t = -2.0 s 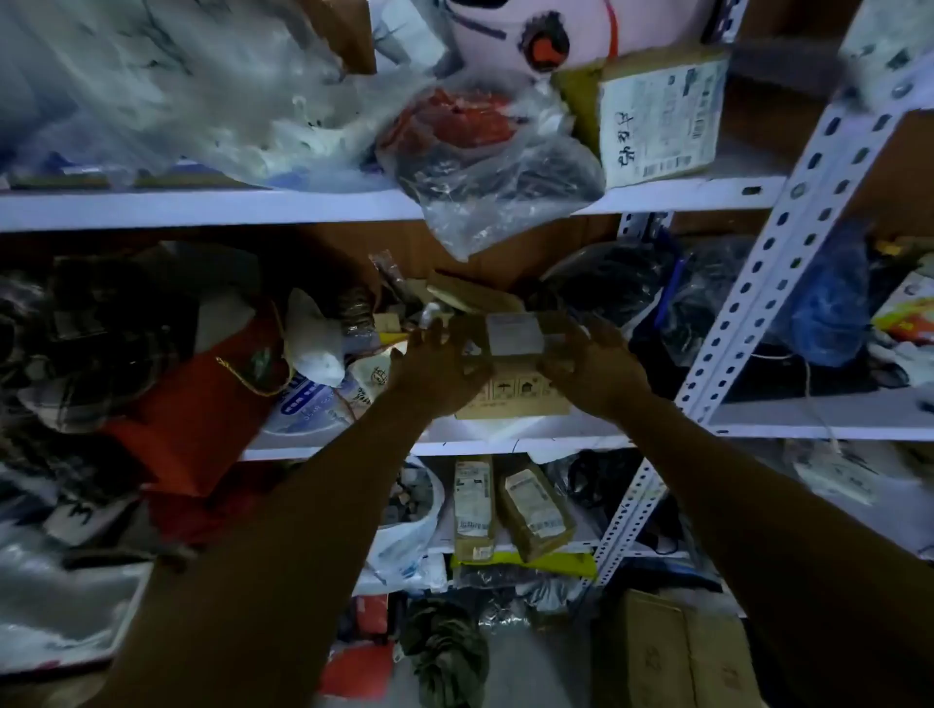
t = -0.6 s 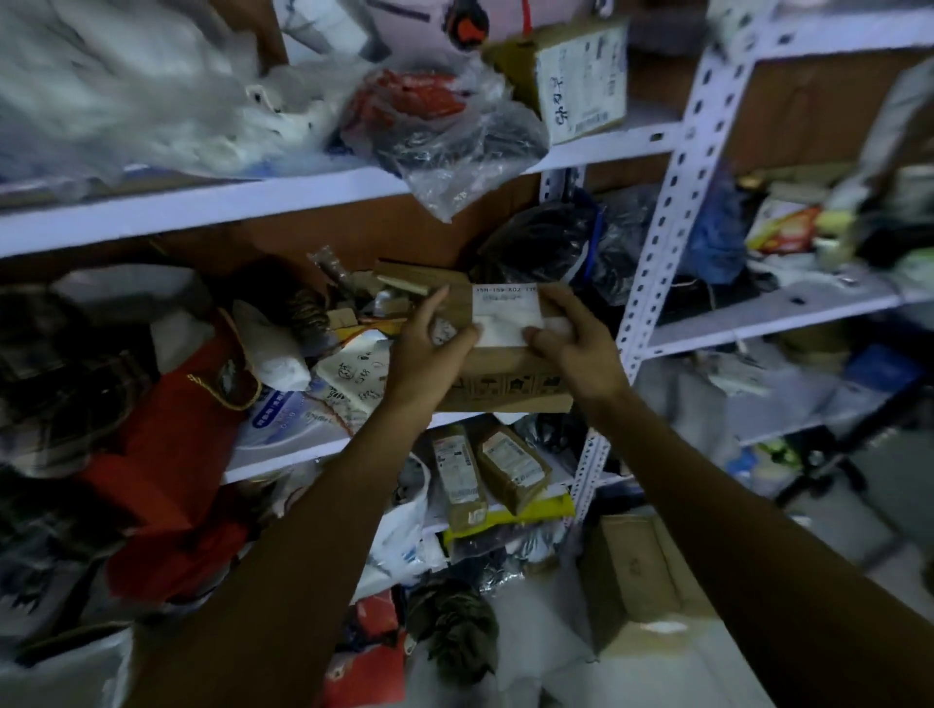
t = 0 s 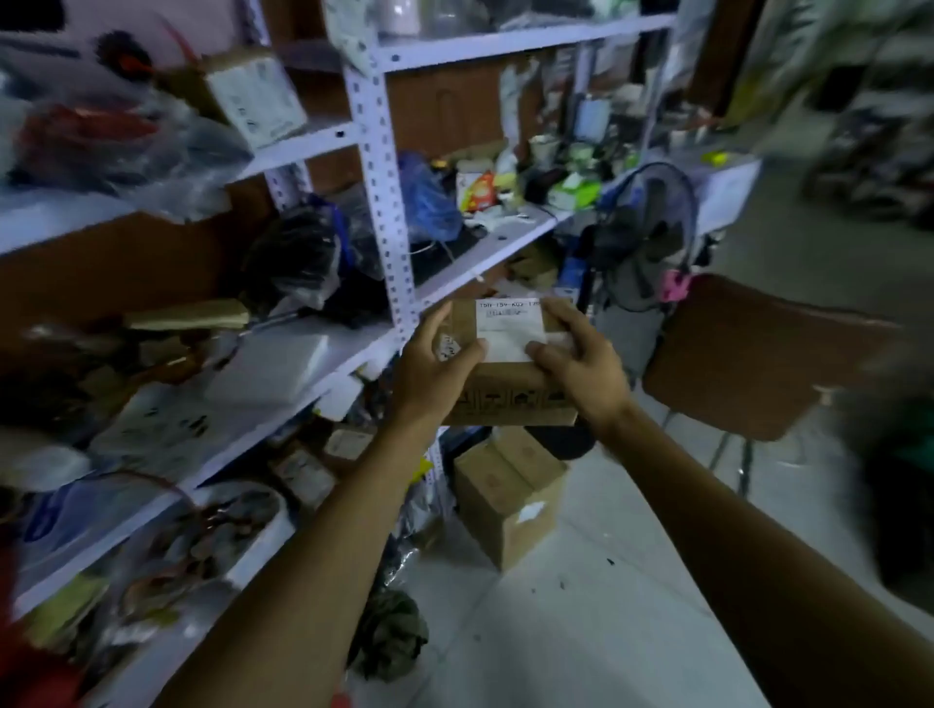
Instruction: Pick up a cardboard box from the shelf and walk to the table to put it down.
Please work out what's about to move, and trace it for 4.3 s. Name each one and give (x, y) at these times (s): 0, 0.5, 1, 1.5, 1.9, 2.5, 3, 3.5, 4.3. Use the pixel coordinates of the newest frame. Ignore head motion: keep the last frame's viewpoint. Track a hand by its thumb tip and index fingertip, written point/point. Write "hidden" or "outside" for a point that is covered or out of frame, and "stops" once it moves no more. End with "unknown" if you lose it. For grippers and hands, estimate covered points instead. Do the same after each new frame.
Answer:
taped cardboard box with white label: (508, 361) outside outside outside outside outside hidden hidden hidden
left hand: (481, 337)/(453, 298) outside/(931, 395) outside outside outside outside unknown
right hand: (531, 341)/(543, 301) outside outside outside outside unknown

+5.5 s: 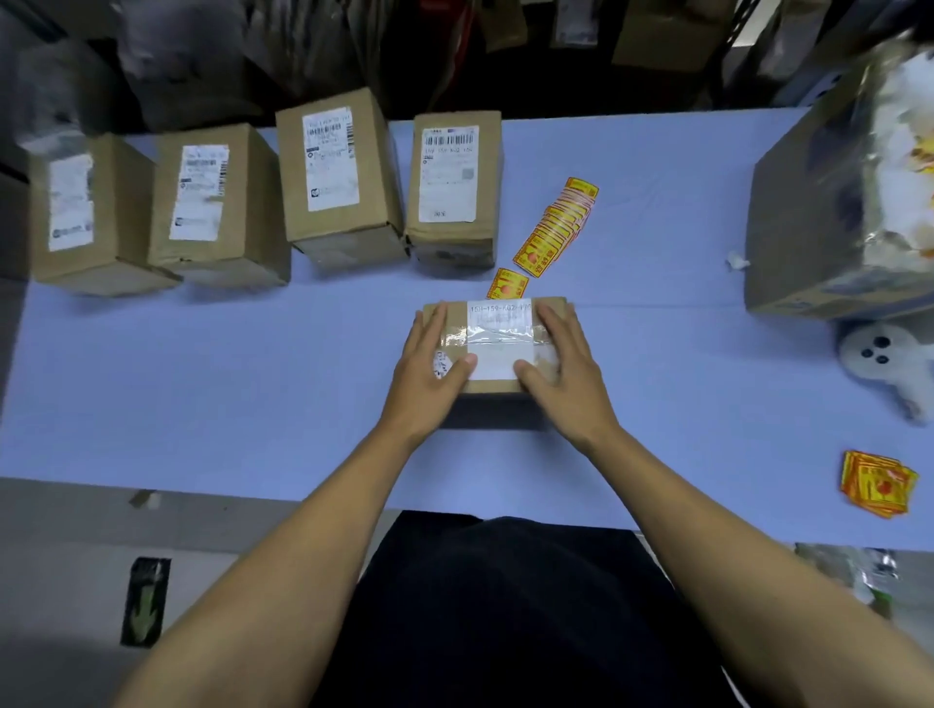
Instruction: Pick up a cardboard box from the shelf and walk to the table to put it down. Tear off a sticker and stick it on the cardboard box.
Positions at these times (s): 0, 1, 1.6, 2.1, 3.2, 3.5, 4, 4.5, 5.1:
taped cardboard box with white label: (499, 347) (490, 342) (490, 344) (486, 348) (477, 353) stops
yellow and red fragile sticker: (508, 285) (508, 285) (513, 284) (512, 288) (486, 287) (467, 306) (443, 304) (424, 299) (414, 290)
left hand: (469, 352)/(438, 299) (492, 331)/(482, 282) (491, 332)/(480, 285) (489, 333)/(477, 289) (474, 302)/(459, 297) (462, 298)/(467, 299) (438, 299)/(440, 303) (448, 297)/(437, 293) (439, 312)/(429, 293)
right hand: (520, 362)/(540, 301) (566, 306)/(571, 274) (527, 295)/(526, 269) (510, 300)/(520, 274) (504, 295)/(507, 290) (486, 292)/(478, 291) (478, 301)/(462, 311) (452, 296)/(439, 313) (456, 306)/(433, 326)

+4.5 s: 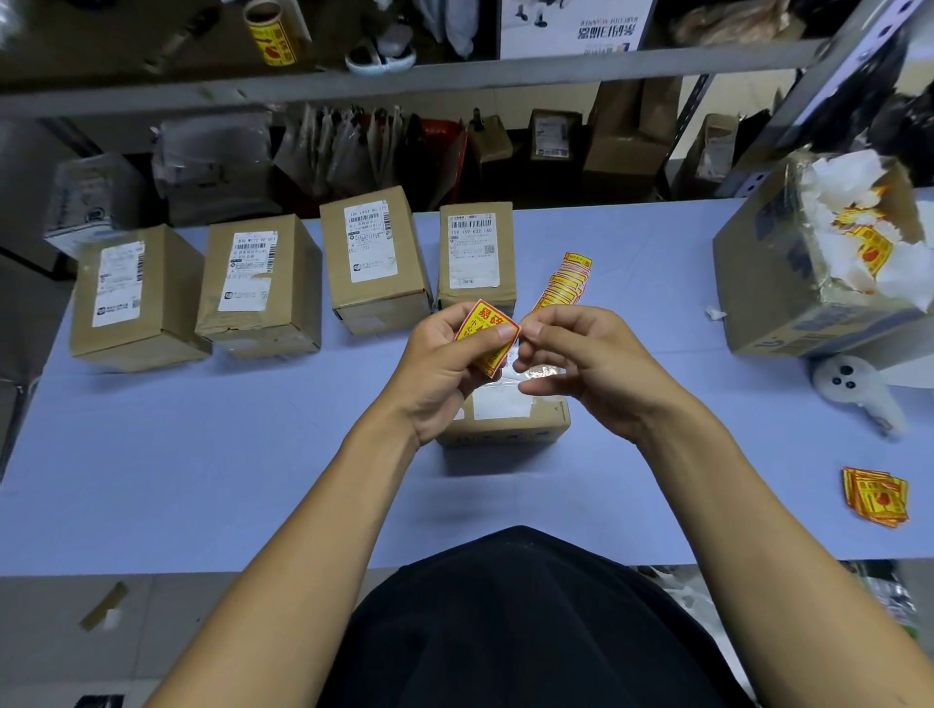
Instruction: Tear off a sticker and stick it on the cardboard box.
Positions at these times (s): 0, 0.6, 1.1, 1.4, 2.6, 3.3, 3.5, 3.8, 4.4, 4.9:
yellow and red fragile sticker: (487, 336) (482, 327) (513, 312) (539, 321) (530, 339) (528, 350) (523, 350) (519, 358) (536, 375) (552, 402)
white sticker backing paper: hidden hidden hidden hidden (620, 369) (617, 395) stops
left hand: (512, 331)/(506, 326) (513, 339)/(503, 325) (528, 322)/(485, 286) (532, 329)/(538, 319) (502, 342)/(509, 343) (500, 351)/(504, 351) (500, 358)/(505, 358) (501, 353)/(508, 355) (528, 373)/(530, 372) (537, 391)/(534, 397)
right hand: (520, 327)/(516, 339) (524, 335)/(511, 350) (541, 321)/(532, 334) (542, 321)/(541, 335) (643, 366)/(630, 377) (609, 375)/(605, 350) (554, 381)/(540, 361) (536, 367)/(533, 370) (557, 373)/(559, 367) (569, 400)/(567, 408)

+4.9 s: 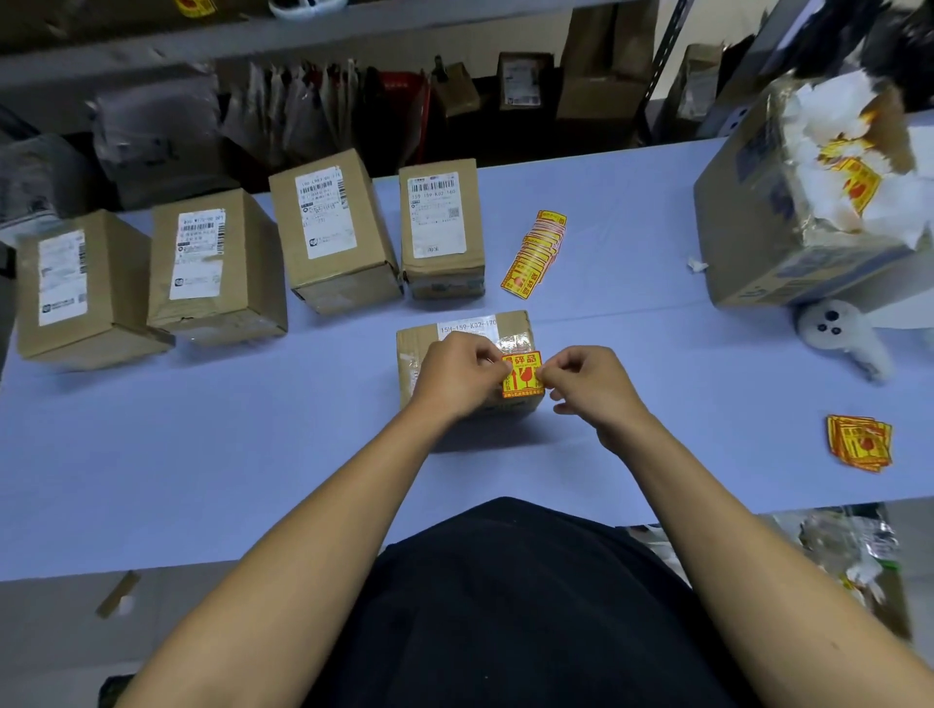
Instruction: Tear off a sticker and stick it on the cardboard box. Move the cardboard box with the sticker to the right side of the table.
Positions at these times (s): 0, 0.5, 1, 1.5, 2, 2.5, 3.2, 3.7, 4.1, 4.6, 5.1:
taped cardboard box with white label: (467, 362) (467, 362) (470, 362) (475, 362) (467, 365) (545, 308) (641, 274) (635, 265) (637, 275) (654, 273) (654, 273)
yellow and red fragile sticker: (521, 374) (522, 375) (522, 377) (524, 375) (514, 379) (594, 333) (688, 289) (684, 274) (695, 280) (708, 287) (708, 287)
left hand: (507, 362)/(504, 369) (508, 363)/(501, 370) (511, 365)/(472, 335) (487, 373)/(465, 325) (441, 352)/(419, 345) (521, 287)/(498, 274) (632, 239)/(612, 233) (594, 225)/(572, 204) (495, 247)/(477, 213) (439, 219)/(423, 179) (448, 214)/(432, 178)
right hand: (541, 369)/(539, 377) (546, 374)/(543, 385) (547, 374)/(545, 386) (499, 378)/(513, 364) (503, 333)/(517, 322) (596, 281)/(595, 271) (696, 244)/(683, 249) (687, 235)/(689, 238) (670, 247)/(696, 221) (485, 220)/(490, 185) (458, 219)/(465, 187)

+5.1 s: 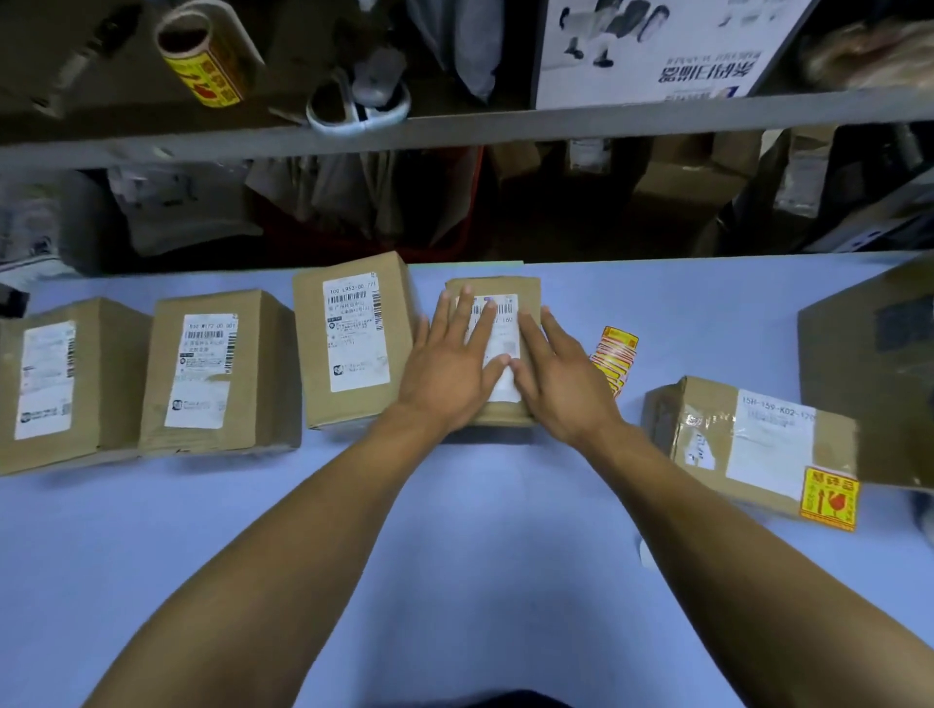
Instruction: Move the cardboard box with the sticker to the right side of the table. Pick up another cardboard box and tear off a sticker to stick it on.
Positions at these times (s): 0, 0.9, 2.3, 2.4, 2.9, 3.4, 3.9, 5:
small cardboard box with barcode label: (492, 352) (495, 363) (499, 541) (500, 548) (503, 549) (504, 550) (499, 557) (498, 653)
yellow and red fragile sticker: hidden hidden (581, 441) (581, 441) (579, 419) (581, 423) (569, 460) (498, 659)
left hand: (503, 352)/(487, 299) (492, 327)/(488, 326) (493, 511)/(439, 456) (505, 517)/(476, 450) (517, 519)/(508, 453) (518, 520)/(509, 454) (502, 486)/(497, 448) (517, 614)/(524, 599)
right hand: (515, 359)/(526, 313) (509, 333)/(528, 310) (553, 498)/(545, 480) (568, 484)/(575, 458) (571, 416)/(601, 421) (577, 420)/(594, 433) (573, 462)/(575, 464) (535, 621)/(532, 641)

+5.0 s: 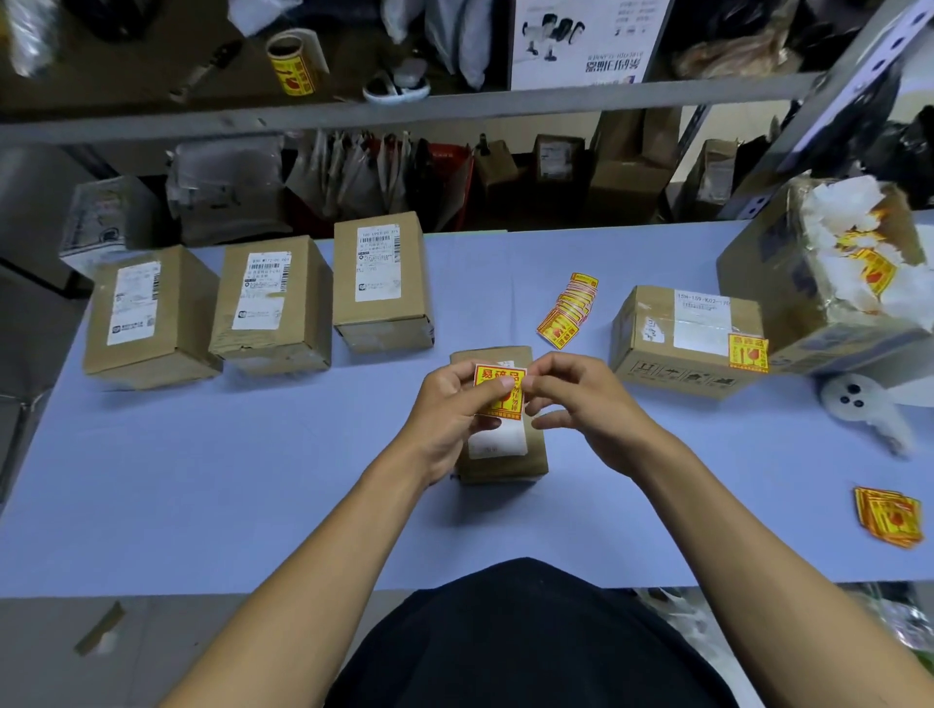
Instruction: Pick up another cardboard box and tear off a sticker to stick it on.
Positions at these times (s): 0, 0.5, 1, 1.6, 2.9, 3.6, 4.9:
yellow and red fragile sticker: (499, 391) (501, 416) (516, 383) (528, 393) (528, 393) (524, 391) (523, 406)
left hand: (510, 378)/(515, 370) (517, 409)/(519, 401) (517, 388)/(495, 356) (525, 405)/(527, 383) (517, 403)/(521, 385) (523, 397)/(526, 387) (516, 399)/(525, 402)
right hand: (523, 382)/(522, 386) (524, 402)/(527, 411) (528, 387)/(530, 397) (529, 390)/(526, 402) (531, 390)/(525, 402) (527, 389)/(520, 402) (530, 396)/(528, 409)

